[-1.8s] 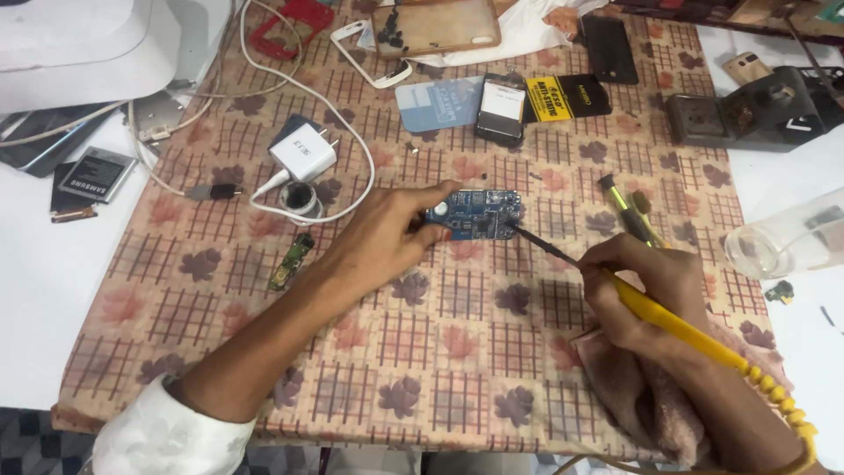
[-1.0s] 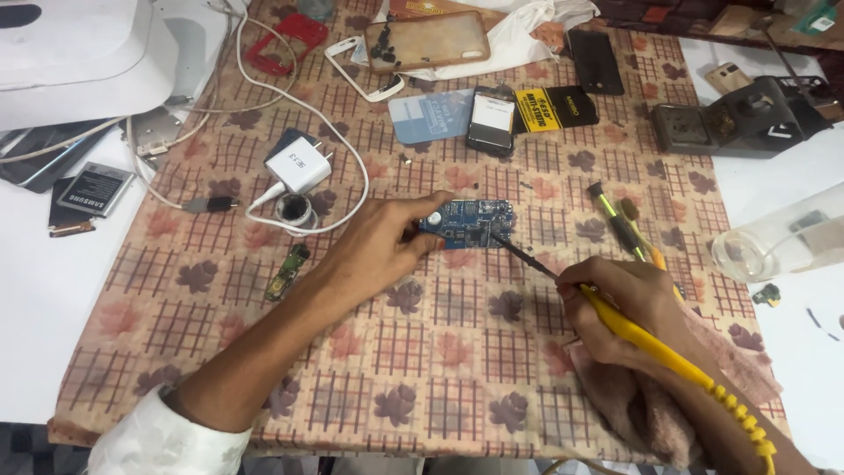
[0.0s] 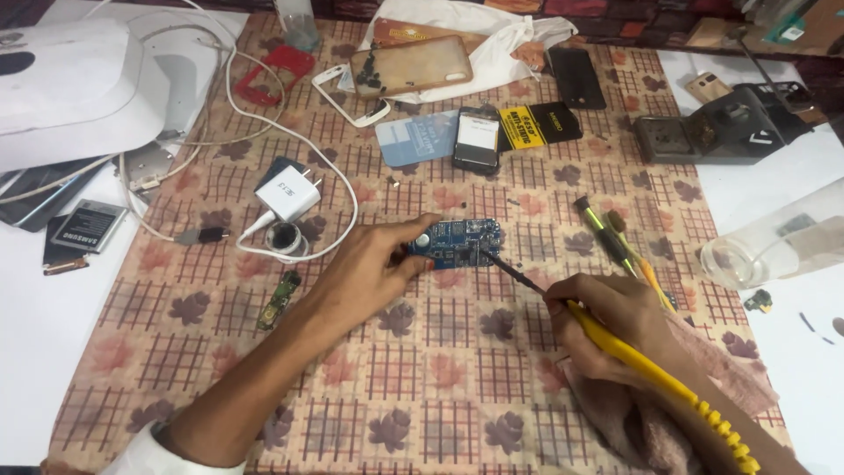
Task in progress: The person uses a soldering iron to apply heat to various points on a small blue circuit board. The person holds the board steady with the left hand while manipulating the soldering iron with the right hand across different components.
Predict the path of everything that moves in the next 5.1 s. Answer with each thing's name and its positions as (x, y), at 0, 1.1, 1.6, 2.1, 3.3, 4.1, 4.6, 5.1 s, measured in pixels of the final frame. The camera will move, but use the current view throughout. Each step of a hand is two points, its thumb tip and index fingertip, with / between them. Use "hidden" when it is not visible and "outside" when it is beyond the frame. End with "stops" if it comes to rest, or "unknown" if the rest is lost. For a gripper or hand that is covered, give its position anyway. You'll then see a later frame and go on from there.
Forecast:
yellow soldering iron: (601, 336) (600, 333) (597, 332) (601, 332) (599, 290) (595, 302) (586, 305) (582, 313)
right hand: (567, 313)/(556, 298) (570, 311)/(560, 299) (563, 310)/(554, 294) (562, 300)/(559, 287) (560, 271)/(570, 247) (558, 285)/(556, 262) (548, 287)/(555, 270) (542, 295)/(544, 275)

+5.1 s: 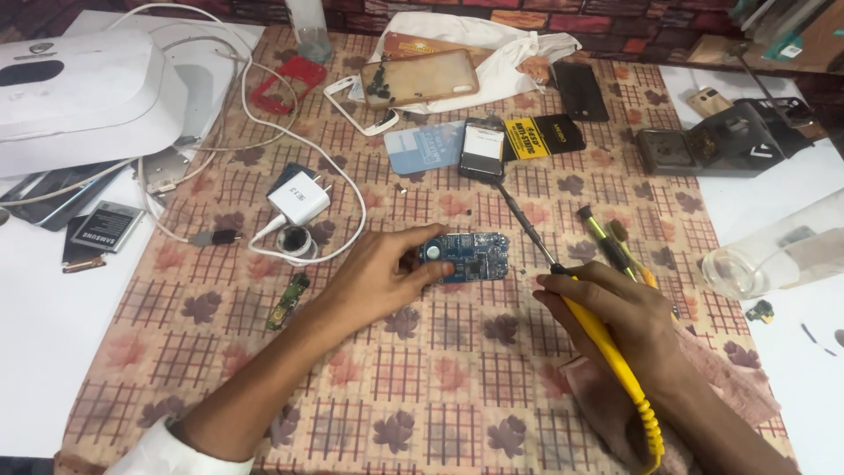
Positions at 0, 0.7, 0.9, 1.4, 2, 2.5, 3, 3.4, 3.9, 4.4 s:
yellow soldering iron: (584, 317) (582, 320) (582, 321) (585, 324) (585, 325) (583, 324) (631, 338) (631, 342) (609, 339) (604, 332)
left hand: (441, 274)/(441, 237) (397, 251)/(402, 193) (407, 224)/(407, 196) (406, 229)/(414, 219) (400, 265)/(404, 210) (416, 257)/(419, 211) (425, 272)/(434, 238) (428, 271)/(431, 234) (430, 270)/(428, 241) (431, 271)/(429, 242)
right hand: (545, 299)/(547, 279) (544, 304)/(544, 282) (545, 303)/(545, 282) (544, 306)/(545, 284) (544, 305)/(544, 284) (546, 308)/(544, 289) (589, 299)/(582, 292) (595, 305)/(585, 297) (576, 320)/(566, 308) (568, 310)/(563, 303)

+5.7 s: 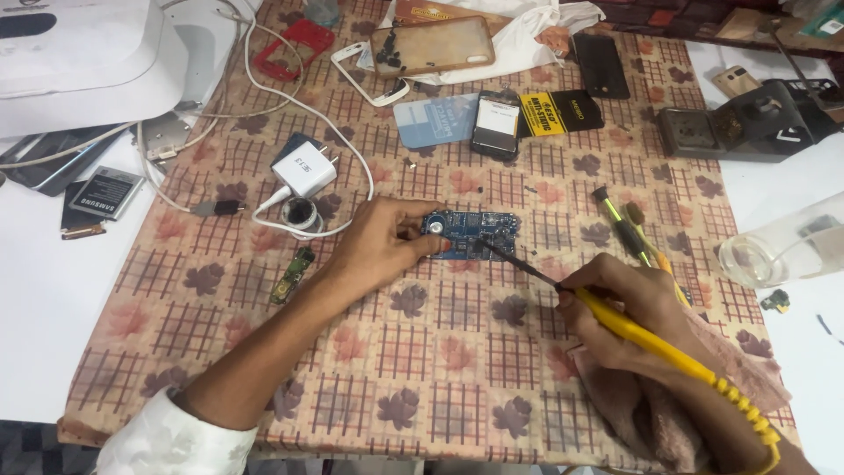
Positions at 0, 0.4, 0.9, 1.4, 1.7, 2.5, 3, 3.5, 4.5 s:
yellow soldering iron: (616, 321) (623, 320) (632, 325) (637, 326) (628, 321) (634, 323) (630, 323) (630, 320) (640, 317)
right hand: (584, 303)/(579, 296) (588, 303)/(579, 290) (597, 303)/(591, 293) (602, 303)/(589, 294) (603, 296)/(586, 291) (603, 292)/(587, 296) (602, 294)/(587, 299) (595, 289)/(588, 293) (609, 287)/(596, 291)

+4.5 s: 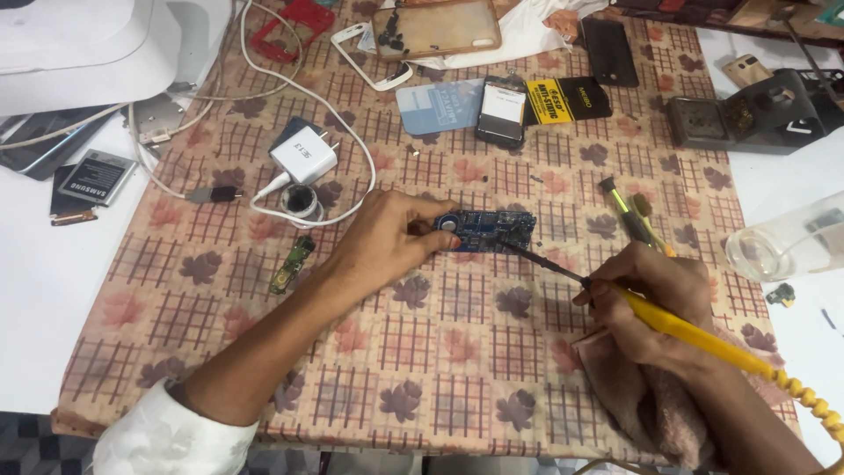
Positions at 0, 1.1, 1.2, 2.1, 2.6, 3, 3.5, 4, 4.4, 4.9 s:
yellow soldering iron: (651, 314) (645, 318) (645, 316) (646, 317) (644, 315) (643, 319) (646, 315) (642, 317) (637, 329) (635, 322)
right hand: (619, 283)/(606, 287) (611, 285)/(603, 289) (610, 284)/(601, 286) (609, 288)/(596, 287) (607, 286)/(596, 281) (609, 288)/(593, 289) (611, 284)/(599, 279) (602, 293)/(590, 281) (601, 308)/(599, 299) (582, 320)/(593, 305)

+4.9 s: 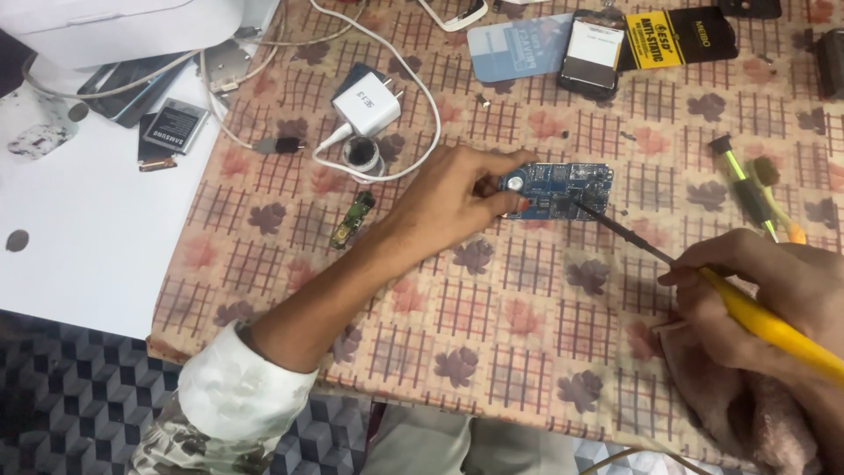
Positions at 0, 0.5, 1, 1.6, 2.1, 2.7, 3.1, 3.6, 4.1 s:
yellow soldering iron: (746, 309) (758, 310) (763, 307) (760, 308) (763, 306) (746, 315) (733, 322) (745, 310) (741, 307)
left hand: (519, 204)/(527, 166) (518, 201)/(526, 167) (510, 202)/(517, 181) (509, 204)/(515, 187) (513, 204)/(518, 191) (528, 202)/(539, 166) (526, 204)/(532, 172) (522, 201)/(530, 180) (504, 193)/(525, 161)
right hand: (674, 300)/(691, 285) (704, 270)/(696, 275) (723, 260)/(701, 261) (727, 261)/(703, 260) (726, 257)/(705, 258) (711, 282)/(695, 269) (677, 280)/(689, 282) (713, 264)/(698, 260) (687, 275)/(686, 261)

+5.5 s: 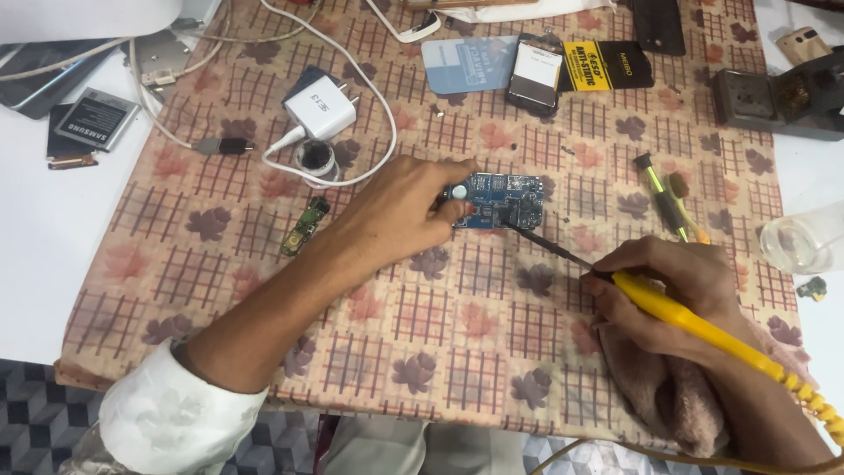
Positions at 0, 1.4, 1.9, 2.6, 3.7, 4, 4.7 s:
yellow soldering iron: (657, 301) (686, 285) (682, 282) (674, 280) (674, 279) (682, 278) (681, 278)
right hand: (608, 286)/(608, 268) (637, 250)/(635, 253) (625, 255)/(624, 252) (621, 255)/(622, 250) (621, 253)/(622, 247) (627, 254)/(627, 249) (630, 248)/(632, 247)

